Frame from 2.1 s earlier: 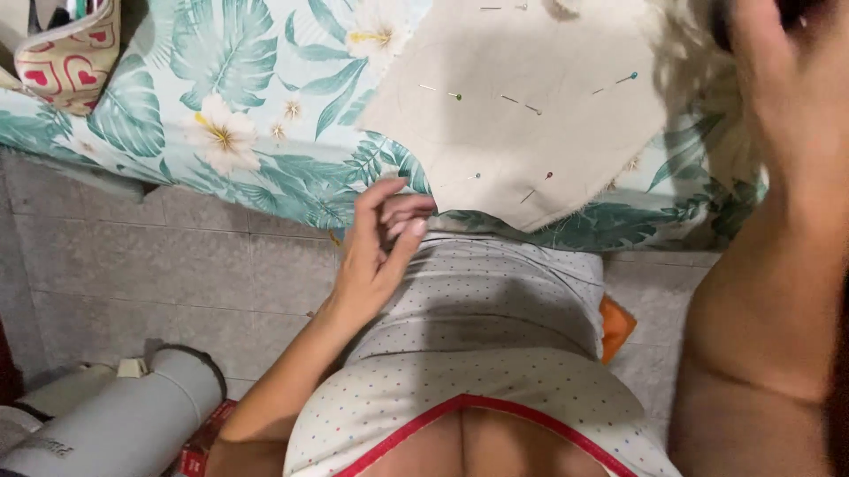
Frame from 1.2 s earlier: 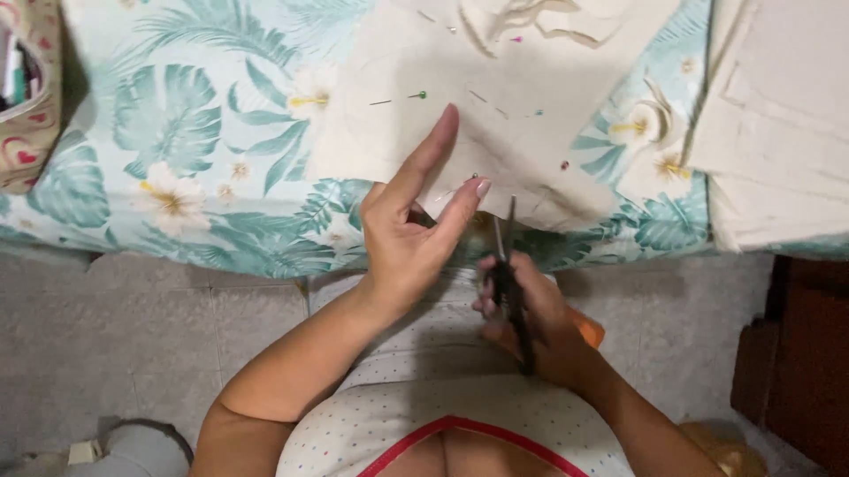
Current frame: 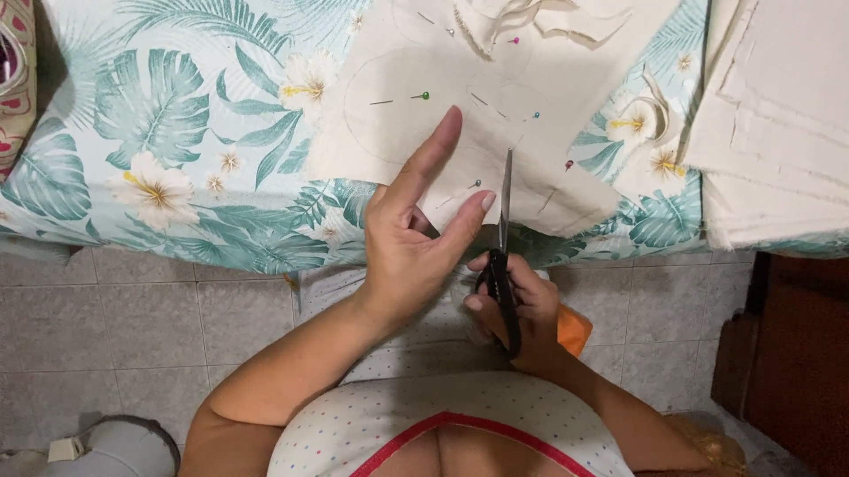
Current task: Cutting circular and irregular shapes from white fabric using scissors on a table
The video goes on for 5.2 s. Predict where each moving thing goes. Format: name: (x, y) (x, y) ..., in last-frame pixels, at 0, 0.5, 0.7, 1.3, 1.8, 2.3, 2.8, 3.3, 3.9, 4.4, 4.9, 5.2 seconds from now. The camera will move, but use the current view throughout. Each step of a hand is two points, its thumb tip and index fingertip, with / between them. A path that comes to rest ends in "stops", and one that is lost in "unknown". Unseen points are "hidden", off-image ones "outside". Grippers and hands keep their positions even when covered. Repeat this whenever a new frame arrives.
black-handled scissors: (499, 260) (493, 263) (496, 258) (486, 258) (473, 260) (477, 249) (463, 243) (476, 242) (455, 245) (427, 231) (397, 210) (399, 199)
pinned white fabric sheet: (494, 90) (487, 91) (490, 99) (491, 103) (481, 107) (485, 93) (492, 92) (490, 88) (498, 91) (508, 82) (542, 34) (544, 21)
round fabric piece with pin: hidden hidden hidden hidden (381, 229) (367, 232) (367, 245) (350, 244) (359, 261) (362, 254) (362, 240) (344, 231)
left hand: (484, 198)/(453, 121) (475, 200)/(442, 125) (473, 215)/(449, 143) (458, 218)/(425, 143) (410, 226)/(386, 146) (390, 233)/(368, 154) (380, 245)/(372, 166) (359, 240)/(357, 181) (372, 268)/(372, 170) (364, 258)/(385, 150) (365, 248)/(390, 129) (340, 240)/(346, 113)
right hand: (468, 299)/(470, 274) (464, 303)/(465, 282) (481, 298)/(471, 275) (498, 291)/(466, 275) (515, 291)/(466, 289) (488, 299)/(469, 271) (488, 285)/(465, 271) (499, 296)/(470, 268) (483, 295)/(451, 269) (464, 277)/(426, 257) (426, 264)/(401, 236) (425, 265)/(392, 222)

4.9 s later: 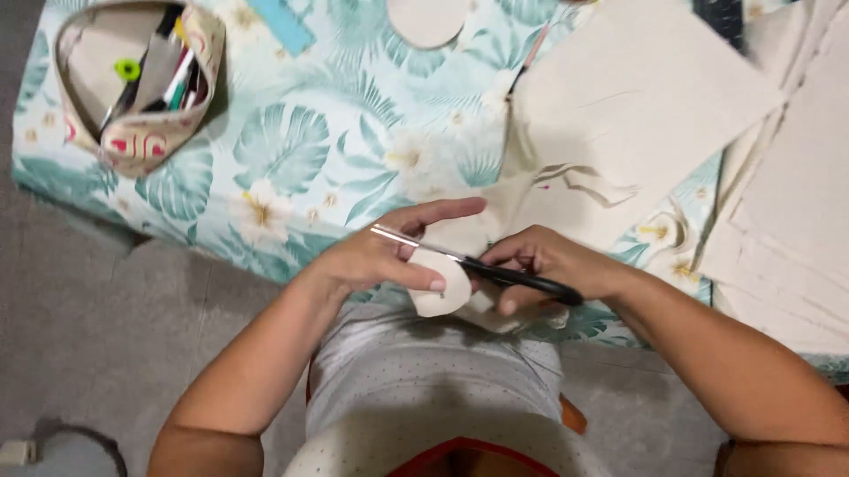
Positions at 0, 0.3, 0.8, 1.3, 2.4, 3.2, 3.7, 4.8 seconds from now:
black-handled scissors: (472, 264) (482, 254) (550, 35) outside (640, 44) (631, 36) (556, 79) (554, 81)
pinned white fabric sheet: (597, 152) (598, 144) (558, 143) stops
round fabric piece with pin: (440, 282) (426, 272) (331, 158) hidden (552, 80) outside outside outside
left hand: (444, 289)/(479, 200) (423, 279)/(446, 182) (327, 165)/(320, 76) (571, 9)/outside (585, 53)/(576, 21) (547, 17)/(537, 15) outside outside
right hand: (492, 312)/(468, 285) (496, 311)/(470, 272) (519, 101)/(564, 59) (619, 45)/(640, 48) (563, 99)/(580, 89) (577, 78)/(553, 88) (525, 111)/(521, 111) (521, 113)/(514, 140)

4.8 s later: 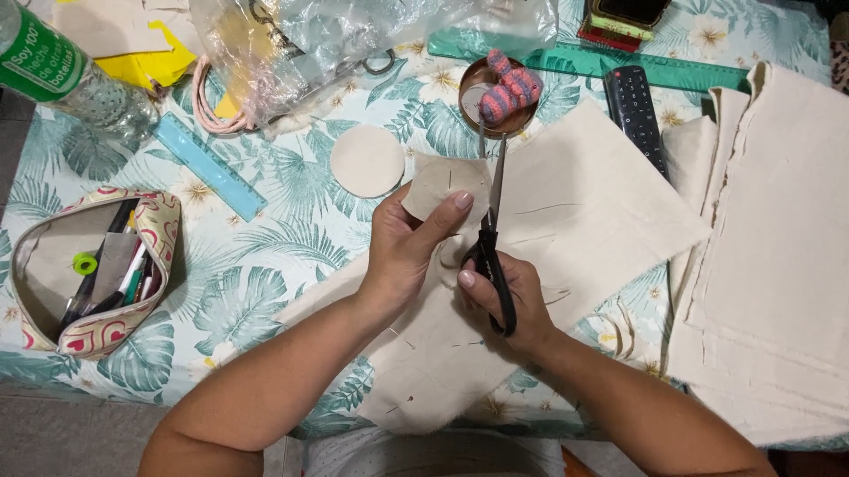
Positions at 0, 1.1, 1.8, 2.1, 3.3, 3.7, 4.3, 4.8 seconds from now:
round fabric piece with pin: (447, 189) (437, 182) (430, 177) (427, 176) (455, 190) (453, 189) (448, 183) (443, 179)
left hand: (472, 196)/(455, 199) (463, 183)/(444, 192) (452, 181)/(437, 190) (450, 181)/(435, 187) (472, 199)/(454, 203) (469, 197)/(452, 201) (464, 191)/(449, 193) (456, 188)/(447, 182)
right hand: (460, 274)/(460, 291) (461, 276)/(470, 305) (459, 278)/(476, 312) (456, 283)/(473, 313) (467, 275)/(481, 309) (470, 275)/(486, 309) stops

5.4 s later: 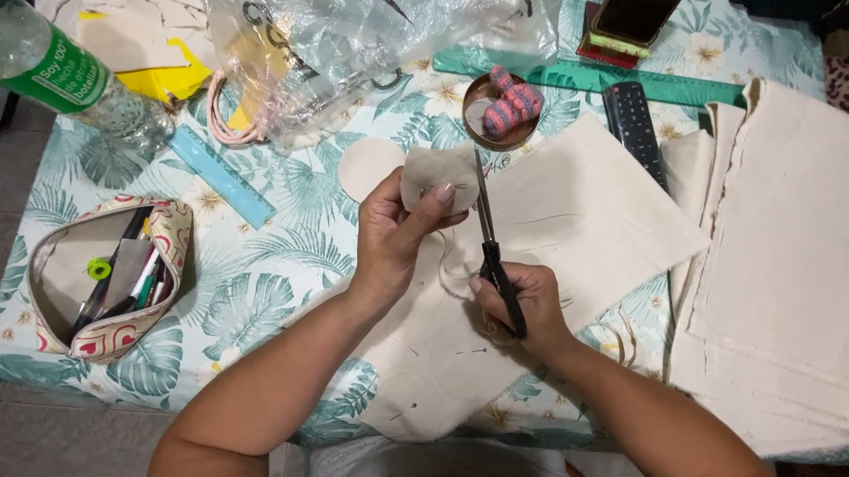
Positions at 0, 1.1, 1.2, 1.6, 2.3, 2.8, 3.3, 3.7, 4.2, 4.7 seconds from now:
round fabric piece with pin: (440, 182) (463, 205) (463, 203) (465, 206) (458, 202) (459, 203) (465, 207) (455, 202) (448, 198) (444, 195)
left hand: (448, 189)/(448, 181) (477, 209)/(468, 222) (476, 209)/(467, 222) (479, 210)/(472, 223) (469, 205)/(463, 218) (470, 207)/(461, 224) (476, 213)/(465, 230) (470, 203)/(461, 219) (467, 199)/(450, 221) (458, 197)/(447, 215)
right hand: (465, 286)/(484, 321) (471, 283)/(483, 308) (471, 284)/(481, 307) (468, 282)/(475, 304) (471, 285)/(486, 320) (466, 285)/(477, 312) (470, 281)/(480, 305) (470, 285)/(486, 317) stops

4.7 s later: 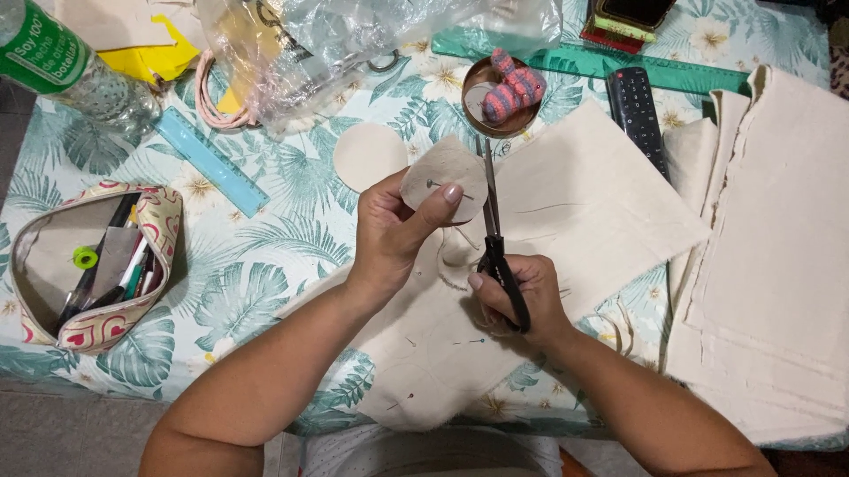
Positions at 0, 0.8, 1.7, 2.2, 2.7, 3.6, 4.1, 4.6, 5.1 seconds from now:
round fabric piece with pin: (444, 183) (465, 196) (454, 191) (445, 187) (462, 200) (463, 201) (455, 194) (455, 192) (472, 207)
left hand: (458, 185)/(447, 203) (478, 206)/(459, 221) (463, 195)/(444, 211) (451, 188)/(436, 203) (476, 197)/(458, 210) (477, 197)/(458, 215) (463, 189)/(451, 200) (462, 189)/(447, 199) (482, 208)/(462, 218)

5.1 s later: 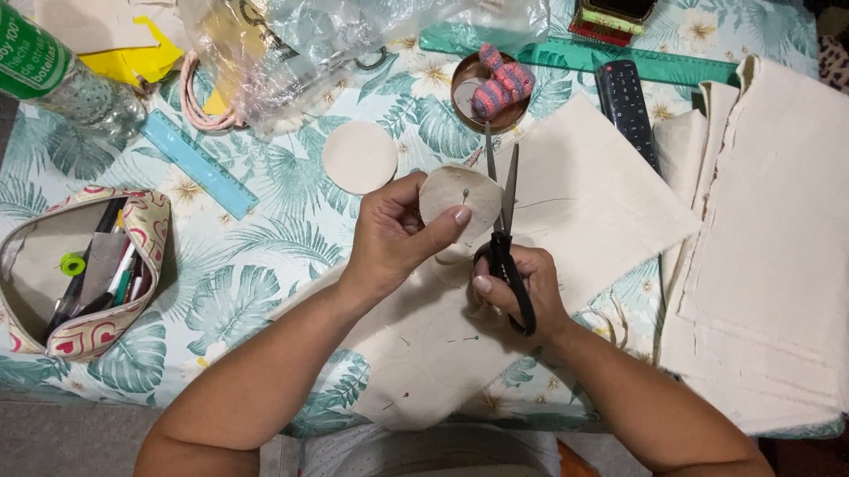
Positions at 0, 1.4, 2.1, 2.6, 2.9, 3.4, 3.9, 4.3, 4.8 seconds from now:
round fabric piece with pin: (460, 204) (443, 188) (463, 206) (454, 198) (456, 199) (456, 200) (448, 195) stops
left hand: (470, 205)/(451, 216) (440, 192)/(428, 202) (466, 216)/(446, 225) (453, 202)/(435, 214) (452, 204)/(434, 212) (453, 206)/(435, 215) (449, 198)/(433, 208) (443, 196)/(430, 203) (443, 199)/(425, 205)
right hand: (464, 277)/(474, 291) (469, 274)/(488, 306) (467, 273)/(474, 290) (471, 273)/(485, 300) (462, 275)/(477, 300) (464, 279)/(480, 308) (469, 274)/(488, 306) (465, 276)/(488, 309) (461, 280)/(479, 305)

